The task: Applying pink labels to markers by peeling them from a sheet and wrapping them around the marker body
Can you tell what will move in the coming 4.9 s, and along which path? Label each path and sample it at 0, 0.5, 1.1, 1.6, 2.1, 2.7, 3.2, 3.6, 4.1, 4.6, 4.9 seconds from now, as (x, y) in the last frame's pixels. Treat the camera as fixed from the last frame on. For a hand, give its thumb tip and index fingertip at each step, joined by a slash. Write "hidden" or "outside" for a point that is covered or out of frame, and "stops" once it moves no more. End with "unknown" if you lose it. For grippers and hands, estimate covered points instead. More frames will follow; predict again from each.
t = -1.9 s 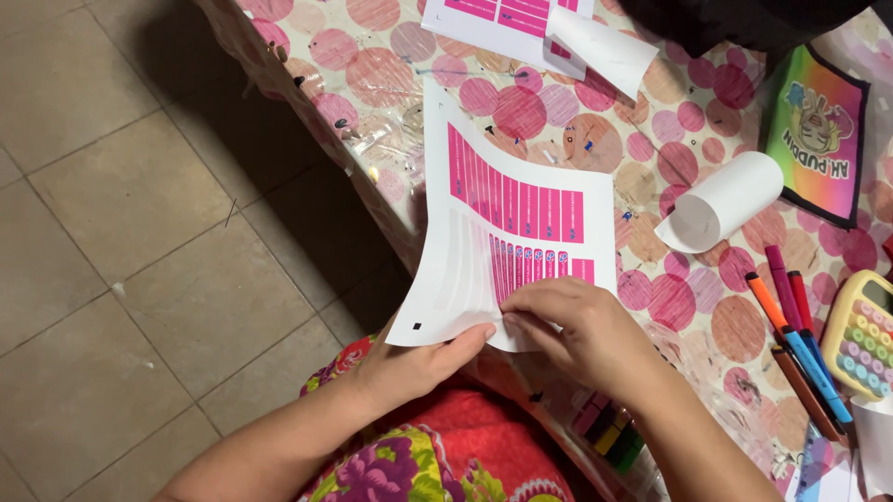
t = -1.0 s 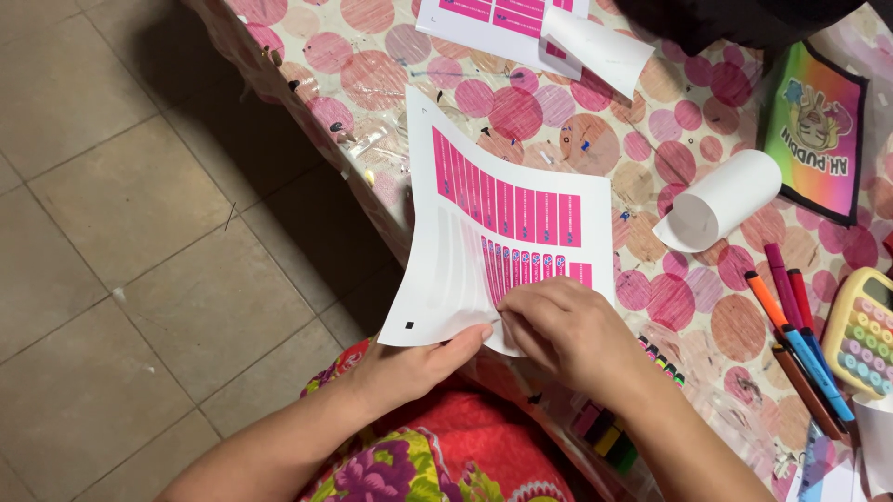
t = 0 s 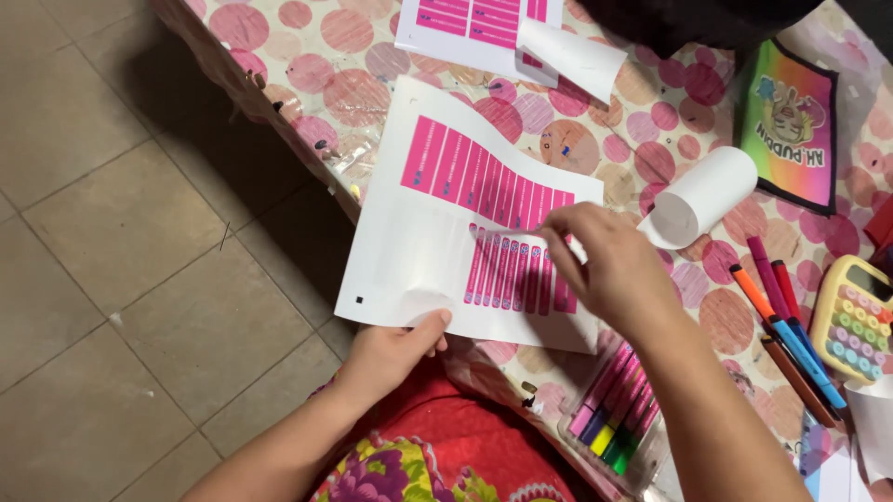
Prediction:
white sheet of pink labels: (472, 223) (458, 191) stops
pink name label: (513, 234) (616, 284) hidden hidden outside outside (793, 341) (747, 309) (730, 300) stops
light blue marker: (805, 360) (805, 360) (805, 360) (805, 360) (760, 320) (813, 340) (705, 309) (692, 303) stops
left hand: (447, 317)/(444, 345) (513, 354)/(536, 339) (648, 414)/(658, 403) (793, 421)/(802, 399) (816, 385)/(830, 397) (792, 327)/(782, 315) (676, 312)/(676, 308) (669, 307)/(659, 310) (662, 308)/(653, 311) (667, 307)/(659, 310) (668, 304)/(663, 308)
right hand: (543, 234)/(546, 228) (603, 334)/(613, 343) (708, 456)/(721, 433) outside outside (889, 465)/outside (758, 340)/(791, 311) (704, 305)/(709, 297) (695, 301)/(698, 293) stops

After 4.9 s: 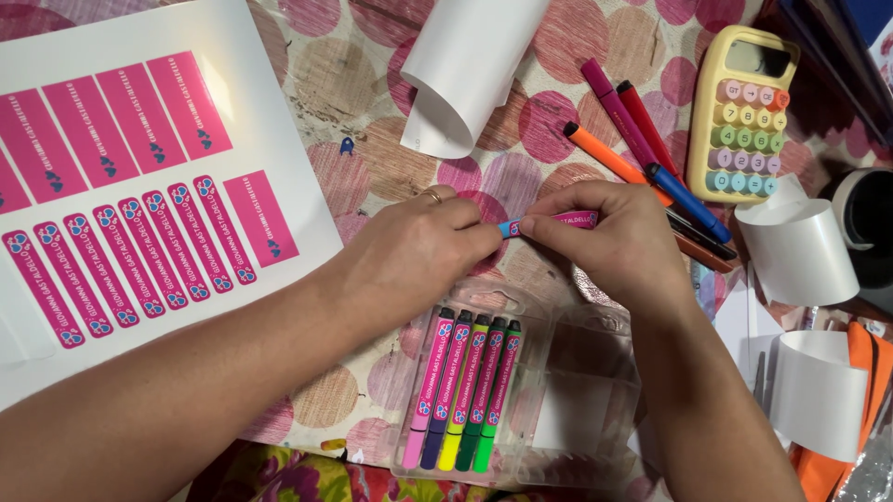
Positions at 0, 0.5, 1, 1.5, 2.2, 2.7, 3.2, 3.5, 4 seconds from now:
light blue marker: (507, 230) (504, 229) (505, 225) (527, 214) stops
left hand: (485, 246)/(483, 249) (472, 264)/(478, 252) (468, 258)/(507, 228) (474, 266)/(500, 231) (468, 266)/(505, 225) (461, 271)/(504, 226) (474, 256)/(504, 228) (479, 264)/(505, 227) (469, 265)/(504, 223)
right hand: (526, 228)/(528, 209) (521, 219)/(526, 216) (523, 220)/(526, 215) (529, 229)/(547, 189) (595, 206)/(599, 210) (591, 203)/(632, 198) (591, 200)/(631, 213) stops

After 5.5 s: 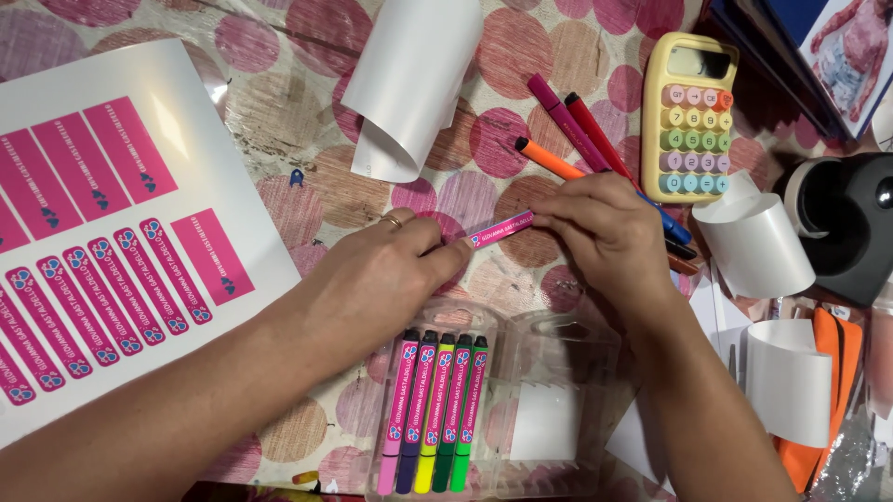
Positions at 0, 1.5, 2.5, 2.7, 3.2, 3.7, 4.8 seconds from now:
pink name label: (501, 230) (479, 241) (513, 242) hidden hidden hidden hidden
light blue marker: (488, 233) (471, 244) (502, 234) (510, 255) (509, 283) (472, 292) (453, 275)
small white sticker: hidden hidden hidden hidden (545, 285) (493, 291) hidden
left hand: (431, 282)/(461, 250) (431, 278)/(440, 255) (450, 243)/(449, 232) (451, 269)/(470, 227) (467, 303)/(474, 272) (477, 306)/(484, 281) (460, 285)/(464, 266)
right hand: (535, 221)/(536, 200) (493, 247)/(487, 231) (554, 244)/(554, 214) (563, 266)/(570, 244) (564, 283)/(570, 276) (498, 301)/(529, 305) (484, 285)/(485, 279)

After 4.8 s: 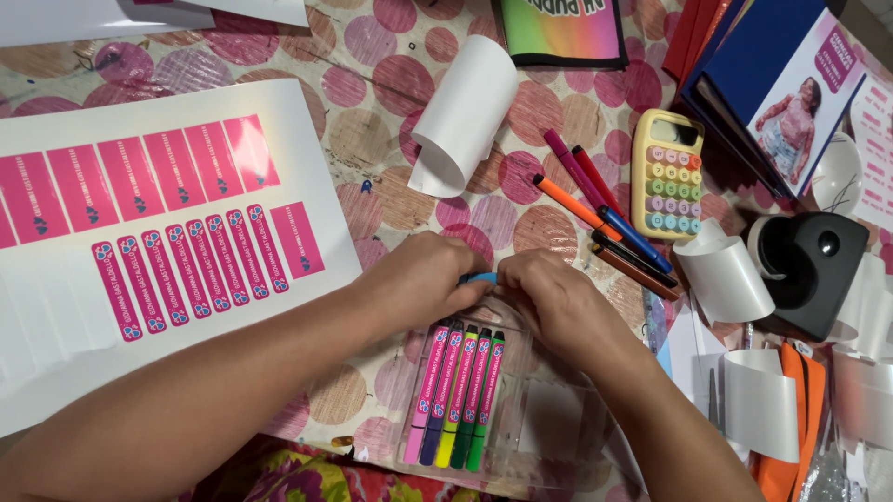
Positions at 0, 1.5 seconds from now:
right hand: (507, 287)/(508, 282) (680, 345)/(720, 349)

